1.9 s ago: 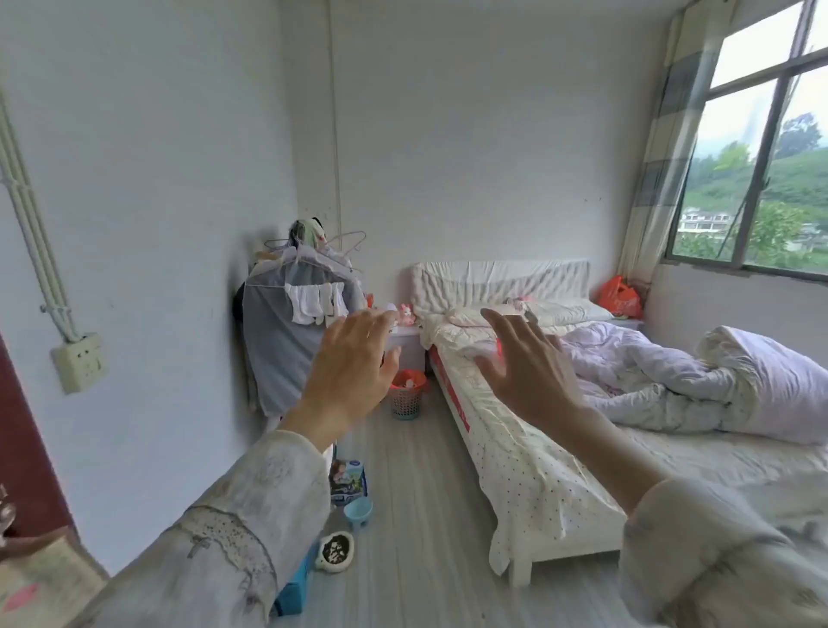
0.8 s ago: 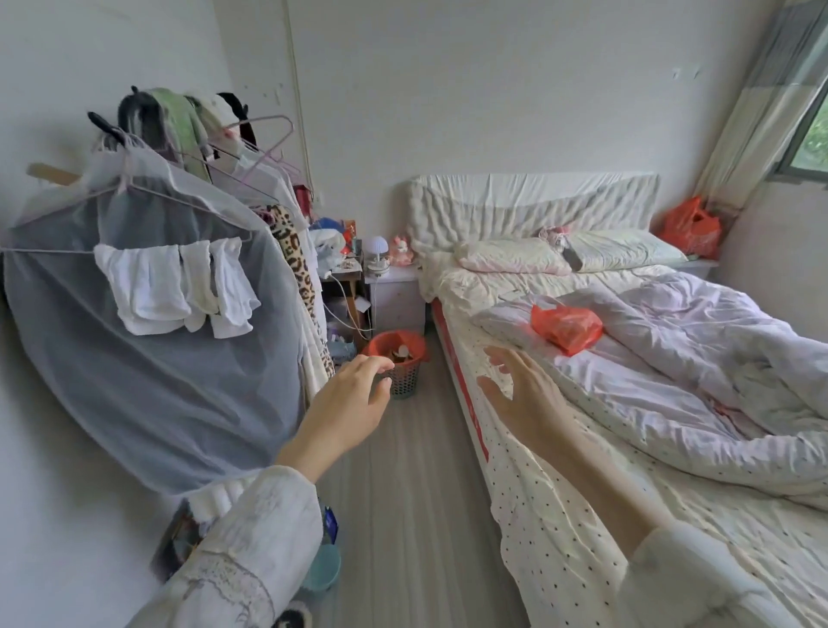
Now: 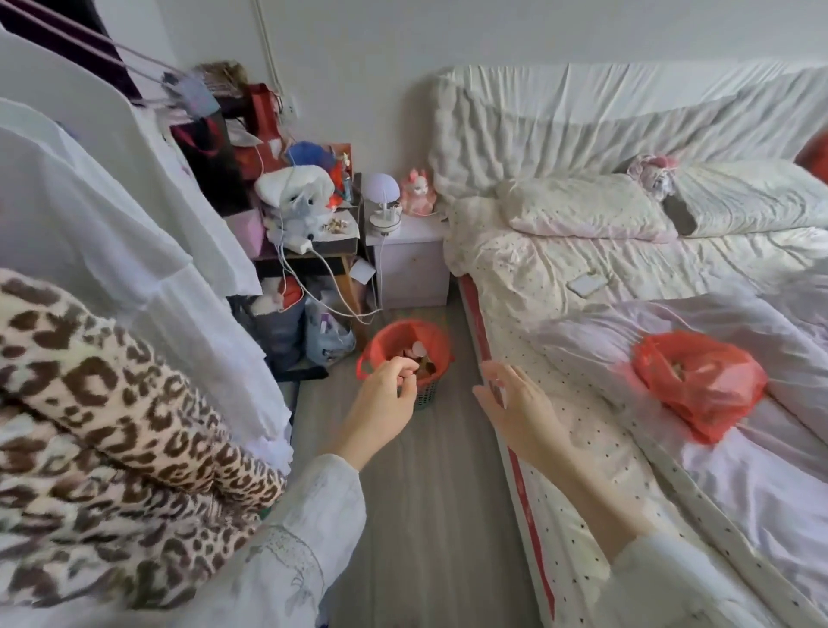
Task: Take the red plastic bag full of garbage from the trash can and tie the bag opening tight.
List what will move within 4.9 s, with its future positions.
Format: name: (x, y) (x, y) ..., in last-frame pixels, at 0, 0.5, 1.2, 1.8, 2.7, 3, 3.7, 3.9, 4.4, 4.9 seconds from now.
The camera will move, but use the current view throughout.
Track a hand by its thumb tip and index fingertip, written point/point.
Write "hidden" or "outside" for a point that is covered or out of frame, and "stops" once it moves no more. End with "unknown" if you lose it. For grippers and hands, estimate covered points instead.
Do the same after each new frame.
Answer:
red plastic garbage bag: (408, 351) (408, 351) (408, 351) (411, 337) (415, 333) (411, 334) (413, 323) (411, 318) (408, 312) (413, 294)
left hand: (412, 372)/(420, 363) (398, 325)/(403, 323) (381, 367)/(373, 380) (380, 354)/(383, 353) (390, 340)/(393, 339) (385, 340)/(387, 338) (391, 332)/(393, 332) (390, 330)/(390, 333) (392, 329)/(393, 331) (395, 308)/(397, 304)
right hand: (476, 384)/(478, 360) (457, 309)/(458, 305) (442, 352)/(448, 341) (457, 344)/(458, 352) (433, 345)/(431, 344) (439, 335)/(448, 337) (451, 325)/(448, 325) (449, 316)/(446, 315) (428, 301)/(425, 303) (424, 283)/(424, 284)

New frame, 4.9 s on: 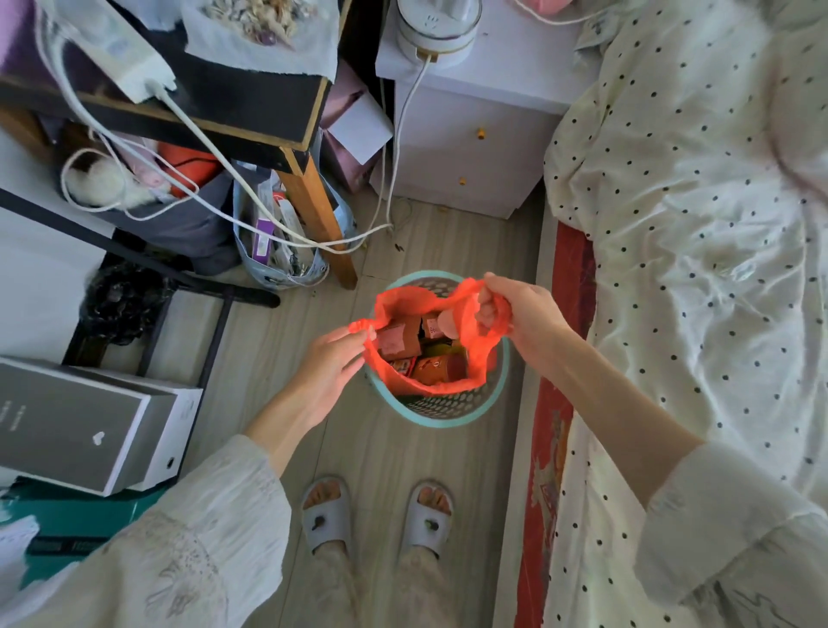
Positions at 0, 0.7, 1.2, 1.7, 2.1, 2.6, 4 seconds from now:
red plastic garbage bag: (431, 339) (401, 386) outside outside (346, 611) (366, 530) (356, 523)
left hand: (372, 334)/(383, 327) (212, 295)/(235, 301) outside outside (290, 566)/(287, 567) (309, 470)/(307, 466) (342, 508)/(331, 460)
right hand: (482, 280)/(481, 300) (589, 289)/(551, 332) outside outside (402, 562)/(403, 544) (406, 510)/(436, 483) (429, 485)/(410, 507)

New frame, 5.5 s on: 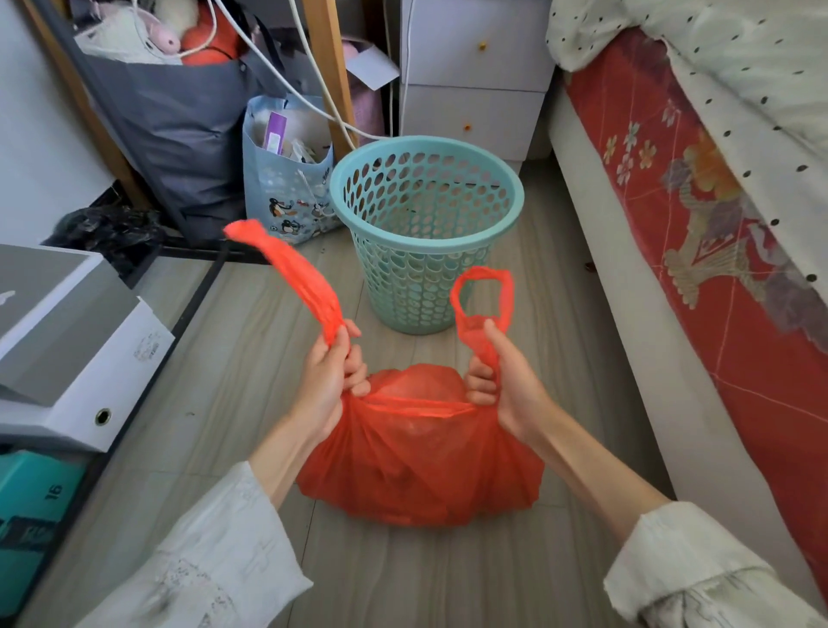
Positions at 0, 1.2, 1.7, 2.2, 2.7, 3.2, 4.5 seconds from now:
red plastic garbage bag: (420, 449) (422, 467) (421, 457) (418, 467) (419, 456) (448, 446) (438, 467)
left hand: (345, 322)/(360, 336) (422, 383)/(424, 392) (396, 367)/(411, 367) (419, 401)/(429, 393) (314, 308)/(341, 323) (293, 342)/(304, 375) (378, 357)/(396, 386)
right hand: (485, 319)/(489, 356) (475, 332)/(458, 365) (459, 364)/(447, 355) (453, 353)/(446, 341) (531, 318)/(520, 341) (586, 362)/(579, 388) (470, 364)/(459, 394)

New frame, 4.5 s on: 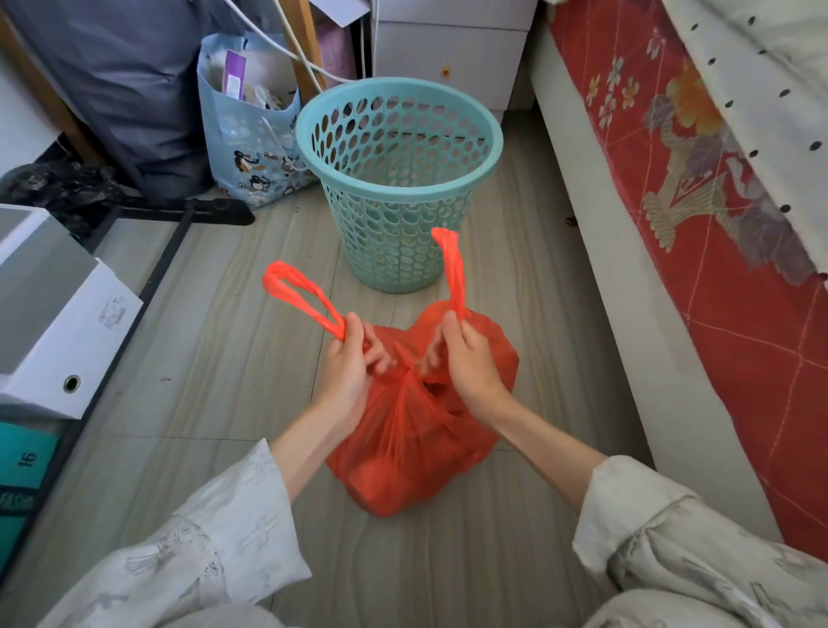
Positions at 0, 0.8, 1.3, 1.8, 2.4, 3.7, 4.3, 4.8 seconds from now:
red plastic garbage bag: (414, 414) (425, 431) (417, 432) (424, 418) (415, 429) stops
left hand: (350, 309)/(370, 336) (375, 305)/(380, 336) (377, 339)/(367, 311) (419, 341)/(388, 371) (411, 392)/(419, 354) (424, 375)/(422, 381) (418, 380)/(404, 381) (411, 375)/(404, 381)
right hand: (445, 313)/(434, 343) (430, 361)/(409, 355) (408, 354)/(419, 390) (438, 339)/(440, 368) (437, 346)/(444, 376) (424, 380)/(421, 363) (426, 384)/(420, 367) (424, 367)/(427, 366)

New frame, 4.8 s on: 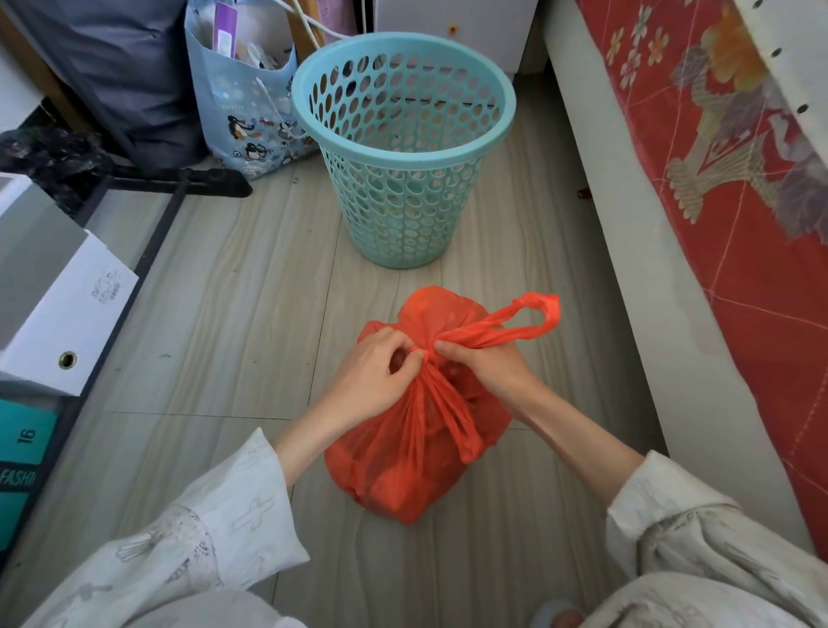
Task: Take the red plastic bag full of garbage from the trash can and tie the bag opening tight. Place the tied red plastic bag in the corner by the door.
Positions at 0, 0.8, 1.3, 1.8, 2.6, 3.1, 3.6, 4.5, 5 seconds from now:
red plastic garbage bag: (417, 412) (456, 362) (420, 343) hidden hidden hidden hidden hidden hidden
left hand: (418, 353)/(411, 359) (449, 366)/(442, 374) (393, 355)/(384, 366) (244, 108)/(241, 190) unknown
right hand: (432, 345)/(435, 343) (478, 308)/(484, 309) (459, 327)/(466, 320) outside unknown

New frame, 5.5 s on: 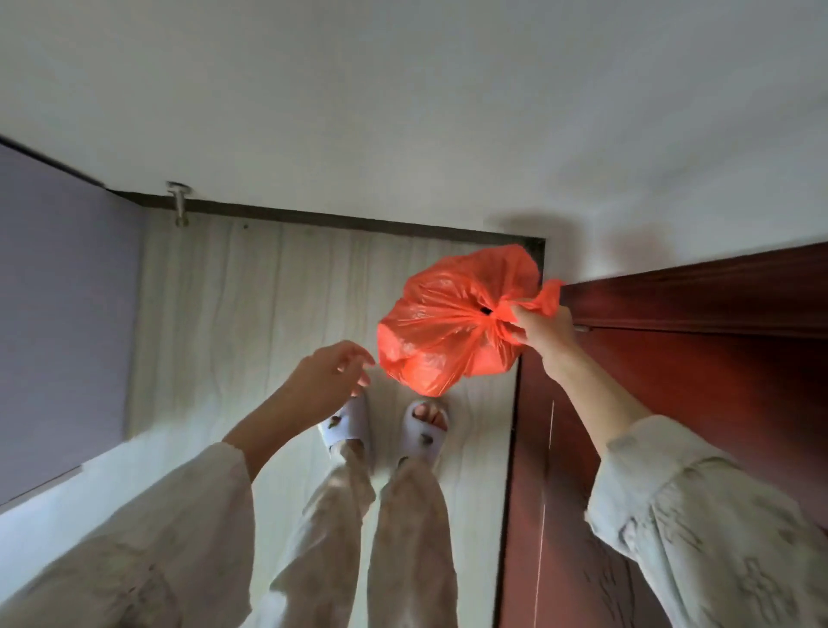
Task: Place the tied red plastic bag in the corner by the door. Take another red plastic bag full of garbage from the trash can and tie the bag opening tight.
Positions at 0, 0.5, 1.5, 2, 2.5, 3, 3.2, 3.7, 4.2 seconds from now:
red plastic garbage bag: (455, 320) (474, 313) outside hidden hidden hidden hidden hidden hidden
left hand: (359, 355)/(375, 363) (382, 331)/(392, 336) outside unknown
right hand: (511, 308)/(510, 308) (507, 297)/(503, 303) outside unknown

